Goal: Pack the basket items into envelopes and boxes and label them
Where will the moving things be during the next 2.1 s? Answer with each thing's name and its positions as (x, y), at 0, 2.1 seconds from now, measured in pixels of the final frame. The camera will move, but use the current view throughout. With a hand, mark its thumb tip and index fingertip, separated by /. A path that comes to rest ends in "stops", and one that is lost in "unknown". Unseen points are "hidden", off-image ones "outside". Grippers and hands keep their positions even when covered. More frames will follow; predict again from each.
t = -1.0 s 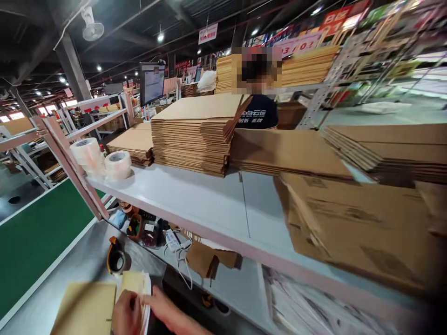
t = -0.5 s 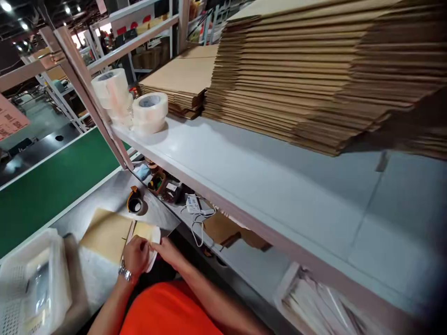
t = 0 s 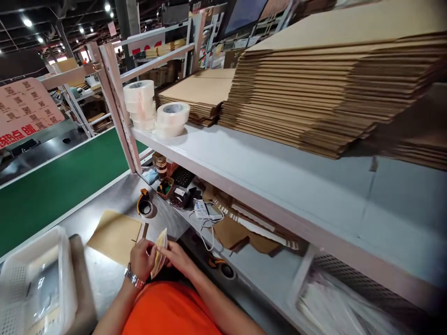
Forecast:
small yellow padded envelope: (159, 253) (163, 244)
left hand: (153, 245)/(155, 250) (134, 254)/(130, 241)

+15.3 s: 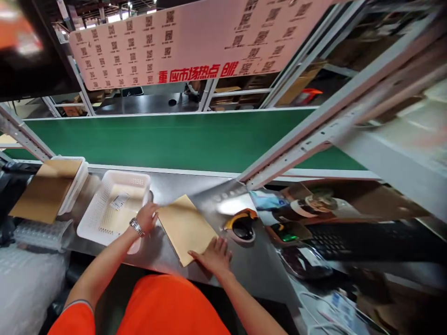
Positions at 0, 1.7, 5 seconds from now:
large tan padded envelope: (186, 228) (204, 234) hidden
white shipping label: (118, 202) (223, 260) hidden
left hand: (155, 215)/(159, 210) (230, 271)/(221, 268) unknown
right hand: (193, 250)/(214, 237) (243, 275)/(231, 277) unknown

